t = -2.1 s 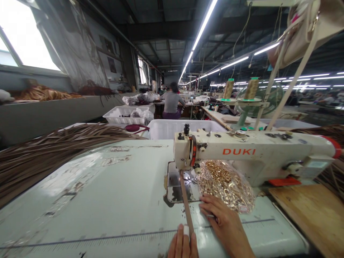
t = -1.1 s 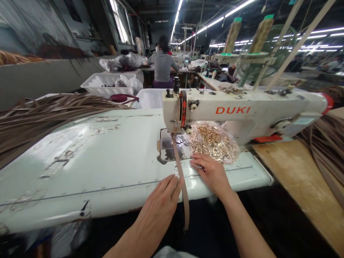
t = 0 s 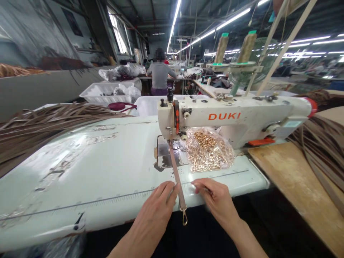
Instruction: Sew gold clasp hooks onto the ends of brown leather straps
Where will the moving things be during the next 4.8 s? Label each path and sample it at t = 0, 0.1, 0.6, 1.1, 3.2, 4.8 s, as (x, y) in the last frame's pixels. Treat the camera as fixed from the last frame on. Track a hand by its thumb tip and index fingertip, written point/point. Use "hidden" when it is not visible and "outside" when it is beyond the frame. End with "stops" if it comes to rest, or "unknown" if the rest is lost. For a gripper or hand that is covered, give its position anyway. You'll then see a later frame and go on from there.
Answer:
brown leather strap with gold clasp: (177, 176) (176, 173) (175, 165) (171, 162) (172, 158) (170, 146)
small thread snips: (207, 190) (207, 194) (199, 179) (183, 172) (188, 187) (183, 182)
left hand: (162, 202)/(182, 186) (166, 200)/(183, 186) (180, 186)/(182, 189) (161, 165)/(166, 174) (172, 175)/(179, 178) (165, 146)/(173, 140)
right hand: (198, 185)/(194, 189) (197, 190)/(198, 199) (201, 184)/(194, 174) (180, 174)/(181, 173) (194, 186)/(174, 173) (184, 177)/(178, 174)

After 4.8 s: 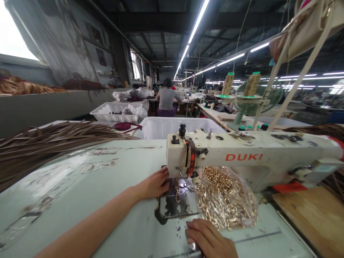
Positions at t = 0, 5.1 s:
small thread snips: (195, 251) (209, 220)
right hand: (196, 242)/(187, 233) (195, 218)/(183, 216)

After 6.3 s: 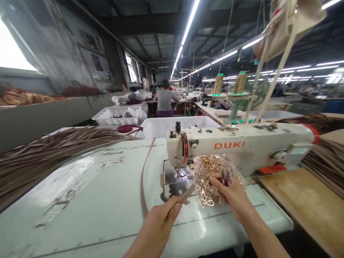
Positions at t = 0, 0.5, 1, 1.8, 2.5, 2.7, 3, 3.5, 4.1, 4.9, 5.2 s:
brown leather strap: (142, 193) (144, 195) (141, 198) (133, 202) (133, 173) (150, 154) (156, 154) (160, 158) (176, 177) stops
gold clasp hook: (210, 179) (197, 196) (182, 206) (189, 221) (180, 203) (181, 198) (174, 193) (180, 197) (176, 188) (177, 188) (177, 184)
small thread snips: (226, 177) (218, 202) (203, 222) (206, 218) (191, 200) (184, 185) hidden hidden hidden hidden hidden
left hand: (179, 205)/(185, 205) (178, 210)/(182, 206) (177, 211)/(182, 206) (172, 223)/(173, 228) (173, 201)/(174, 203) (170, 188)/(172, 190) (172, 188)/(171, 187) (172, 190)/(174, 192) (175, 178)/(179, 180) (175, 179)/(180, 179) (174, 177)/(180, 177)
right hand: (209, 176)/(206, 179) (197, 198)/(195, 196) (188, 216)/(182, 211) (183, 226)/(183, 219) (177, 202)/(182, 211) (180, 188)/(182, 191) (179, 190)/(174, 193) (183, 190)/(178, 192) (186, 182)/(180, 181) (192, 185)/(181, 182) (192, 179)/(186, 181)

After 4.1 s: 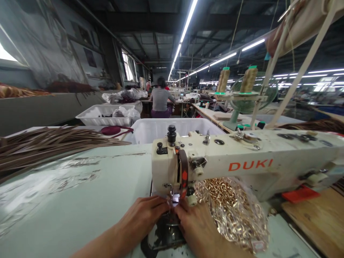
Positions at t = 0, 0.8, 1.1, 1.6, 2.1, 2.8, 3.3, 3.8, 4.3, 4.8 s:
brown leather strap: (170, 206) (170, 205) (170, 202) (170, 199) (169, 199) hidden hidden hidden (125, 179) (135, 179)
gold clasp hook: (169, 225) (170, 225) (171, 218) (170, 213) (168, 212) hidden hidden hidden (178, 200) (179, 198)
left hand: (168, 211)/(174, 211) (168, 212)/(175, 211) (166, 208)/(175, 206) (166, 207)/(175, 205) (166, 195)/(172, 195) (164, 200)/(165, 203) (164, 200)/(165, 202) (163, 198)/(165, 202) (160, 205)/(166, 201) (163, 203)/(172, 202)
right hand: (184, 213)/(175, 211) (192, 217)/(177, 212) (193, 209)/(183, 211) (189, 203)/(185, 207) unknown

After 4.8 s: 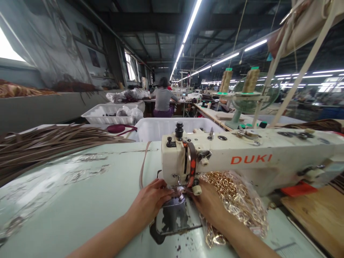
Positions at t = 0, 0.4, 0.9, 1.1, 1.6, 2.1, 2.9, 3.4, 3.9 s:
brown leather strap: (142, 172) (140, 170) (140, 169) (140, 170) (141, 195) (121, 203) (143, 195) (138, 206) (137, 213)
left hand: (169, 194)/(176, 194) (169, 191)/(179, 190) (170, 192)/(180, 190) (170, 191)/(180, 190) (171, 214)/(176, 217) (167, 207)/(167, 203) (171, 232)/(181, 207) (164, 232)/(181, 214) (167, 237)/(176, 210)
right hand: (194, 190)/(187, 188) (193, 189)/(186, 191) (193, 191)/(186, 193) (192, 191)/(186, 192) (186, 195)/(186, 188) unknown

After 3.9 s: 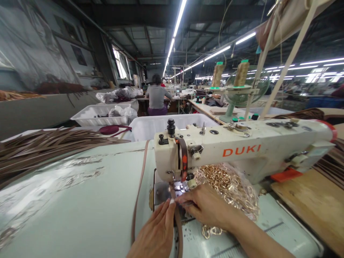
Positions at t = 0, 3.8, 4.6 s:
brown leather strap: (135, 211) (168, 180) (177, 223)
left hand: (167, 231)/(174, 205) (178, 219)/(179, 204) (169, 221)/(179, 206)

